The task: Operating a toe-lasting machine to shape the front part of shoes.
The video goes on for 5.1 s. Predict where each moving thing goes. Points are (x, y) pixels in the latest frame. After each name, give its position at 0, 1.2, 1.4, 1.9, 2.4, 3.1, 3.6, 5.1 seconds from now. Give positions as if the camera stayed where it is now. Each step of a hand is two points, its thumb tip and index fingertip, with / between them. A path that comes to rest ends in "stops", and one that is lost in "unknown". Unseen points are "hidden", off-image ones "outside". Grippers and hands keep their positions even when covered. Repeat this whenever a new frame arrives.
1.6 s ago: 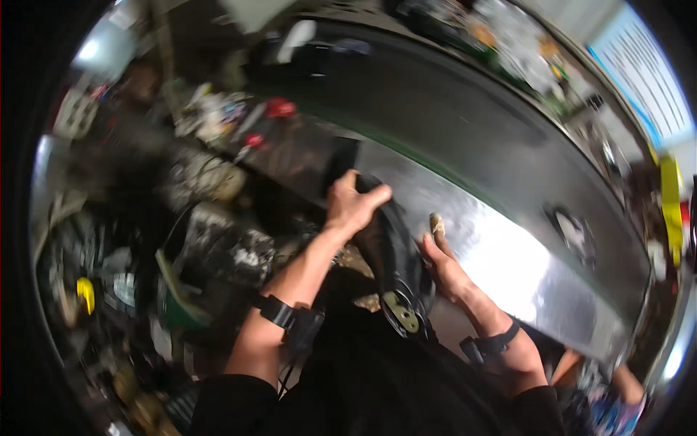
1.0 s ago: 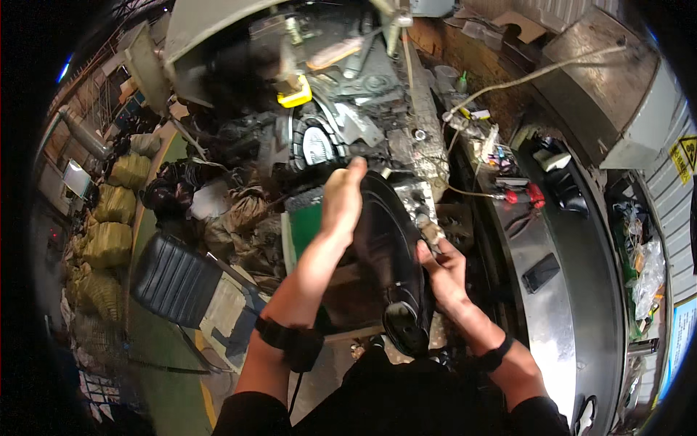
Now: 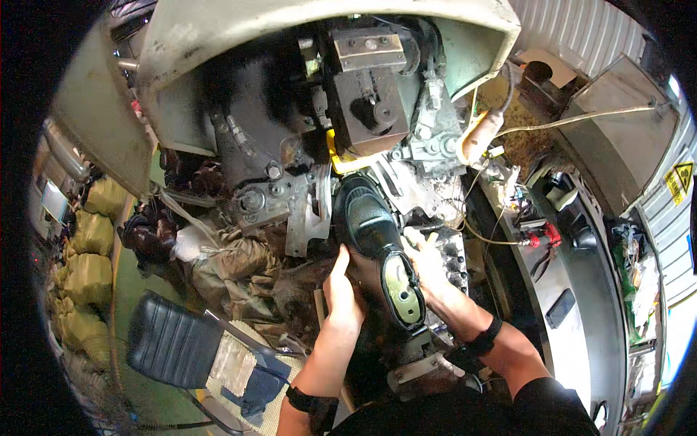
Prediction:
left hand: (343, 247)/(362, 247) (340, 251)/(354, 249) (343, 250)/(356, 250) (342, 247)/(356, 250) (342, 249)/(354, 255) (339, 252)/(356, 256) (352, 258)/(369, 251) (405, 292)/(357, 257)
right hand: (402, 239)/(402, 230) (402, 241)/(398, 231) (402, 241)/(400, 231) (399, 242)/(399, 233) (398, 237)/(400, 228) (407, 244)/(386, 251) (403, 248)/(386, 251) (432, 279)/(431, 262)

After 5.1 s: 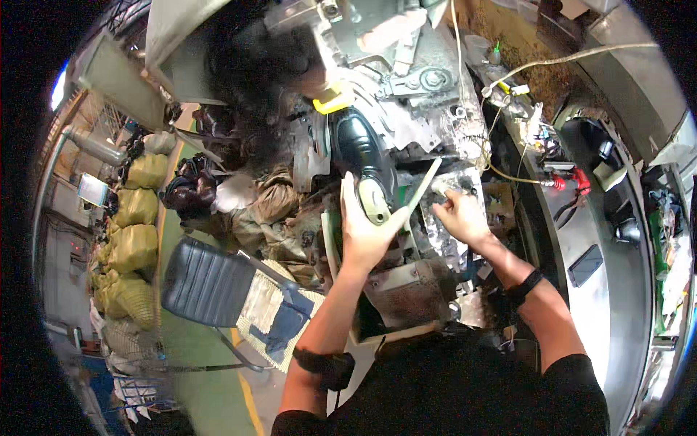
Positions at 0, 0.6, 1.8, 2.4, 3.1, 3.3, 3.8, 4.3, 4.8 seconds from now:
black leather shoe on a green last: (363, 166) (366, 172) (368, 174) (374, 187) (374, 187) (372, 182) (365, 191) (493, 321) (596, 372)
left hand: (398, 211)/(349, 175) (394, 211)/(346, 178) (379, 199)/(351, 178) (555, 402)/(555, 389) (322, 273)/(322, 255) (319, 254)/(319, 239) (332, 229)/(319, 209) (478, 257)/(471, 225) (550, 308)/(545, 306)
right hand: (437, 207)/(438, 190) (435, 203)/(437, 196) (435, 200)/(436, 189) (441, 196)/(447, 193) (419, 204)/(430, 185) (364, 231)/(393, 180) (385, 239)/(416, 169) (473, 396)/(549, 348) (602, 378)/(606, 372)

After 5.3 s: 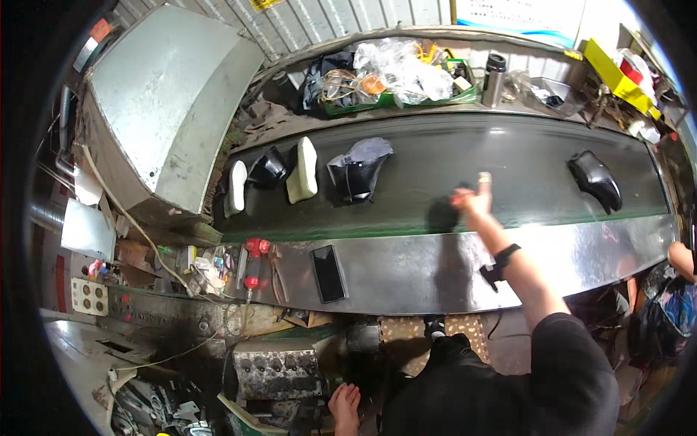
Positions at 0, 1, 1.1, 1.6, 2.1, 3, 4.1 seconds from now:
black leather shoe upper: (357, 169) (484, 247) (485, 254) (498, 262) (503, 255) (415, 270) (407, 304)
pale green shoe last: (303, 169) (317, 164) (324, 157) (352, 182) (413, 262) (428, 302) (431, 346)
left hand: (345, 381)/(346, 380) (332, 193)/(312, 182) (339, 183)/(313, 171) (340, 217)/(343, 185) (442, 315)/(457, 304) (381, 226)/(382, 231) (376, 261)/(369, 260)
right hand: (466, 190)/(488, 176) (519, 276)/(531, 267) (524, 285)/(536, 276) (537, 276)/(550, 264) (540, 282)/(545, 269) (426, 327)/(467, 282) (446, 329)/(450, 282)

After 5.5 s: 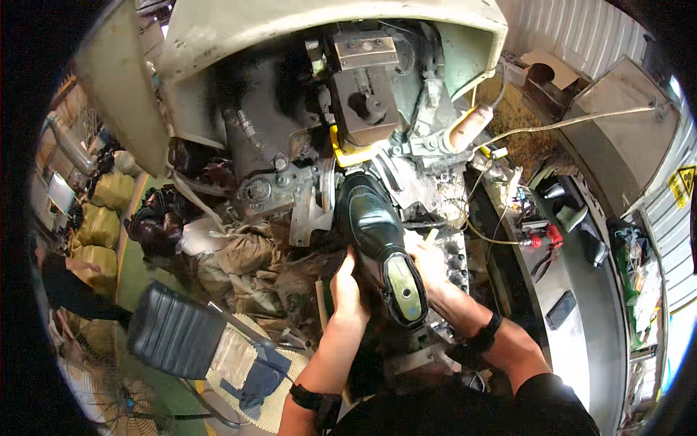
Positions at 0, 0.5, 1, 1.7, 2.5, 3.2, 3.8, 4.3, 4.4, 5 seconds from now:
black leather shoe upper: (378, 242) (381, 246) (377, 250) (374, 248) (374, 248) (374, 248) (380, 243) (391, 259) stops
pale green shoe last: (400, 283) (400, 282) (393, 291) (394, 288) (394, 288) (394, 288) (388, 274) (389, 284) stops
left hand: (351, 248)/(369, 242) (348, 247)/(358, 252) (344, 242)/(355, 246) (295, 286)/(288, 284) (323, 352)/(324, 349) (308, 323)/(299, 315) (408, 279)/(357, 252) (379, 293)/(361, 276) (378, 288)/(365, 275) (366, 289)/(364, 280)
right hand: (403, 241)/(399, 235) (404, 237)/(399, 231) (403, 233)/(399, 228) (460, 245)/(469, 234) (464, 312)/(465, 307) (473, 257)/(475, 241) (440, 268)/(439, 260) stops

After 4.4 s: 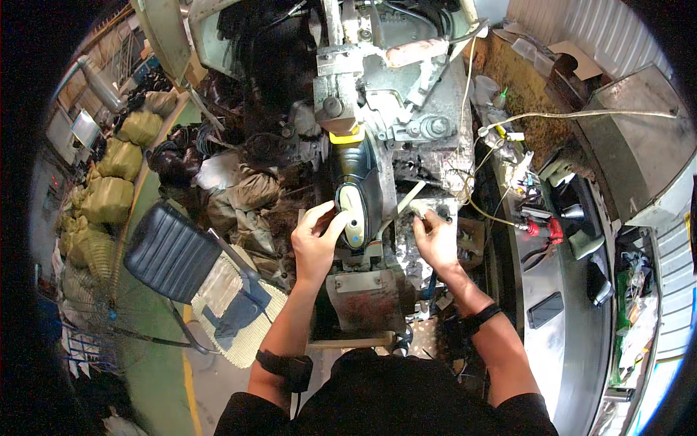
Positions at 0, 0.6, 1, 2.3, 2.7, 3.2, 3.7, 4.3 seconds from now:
black leather shoe upper: (355, 185) (355, 185) (355, 185) (347, 175) (360, 278) (536, 361) outside outside
pale green shoe last: (352, 214) (352, 214) (352, 214) (363, 199) (398, 353) (500, 385) hidden hidden
black leather shoe upper: (598, 283) (598, 283) (598, 283) (598, 283) (598, 283) (598, 283) (598, 283) (587, 301)
left hand: (344, 218)/(335, 205) (330, 214)/(331, 207) (328, 210)/(332, 204) (288, 212)/(289, 199) (383, 252)/(372, 217) (510, 291)/(507, 290) (473, 331)/(470, 326) (461, 323)/(459, 310)
right hand: (418, 218)/(417, 204) (419, 219)/(417, 206) (420, 221)/(418, 207) (346, 219)/(388, 176) (397, 362)/(442, 322) (476, 398)/(535, 377) outside (588, 324)/(587, 341)

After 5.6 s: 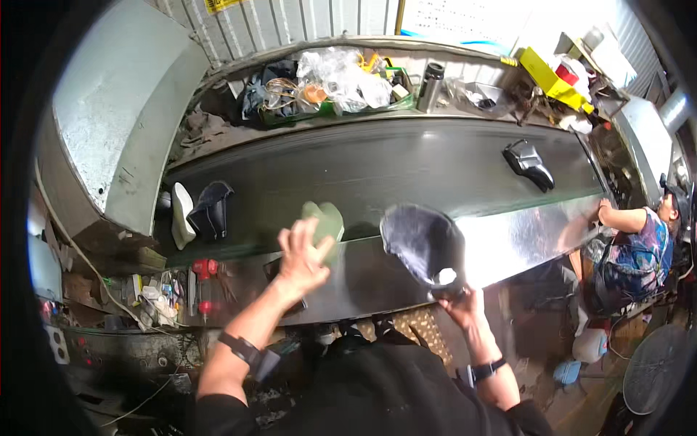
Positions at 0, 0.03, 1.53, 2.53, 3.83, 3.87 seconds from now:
black leather shoe upper: (425, 249) (425, 245) (382, 296) (306, 382) outside outside
pale green shoe last: (322, 227) (332, 239) (404, 322) (362, 406) outside outside
left hand: (323, 268)/(329, 241) (333, 275)/(341, 254) (365, 263)/(340, 263) (255, 368)/(253, 370) outside outside
right hand: (466, 276)/(450, 275) (465, 272)/(449, 271) (420, 346)/(414, 302) (305, 357)/(300, 338) outside outside

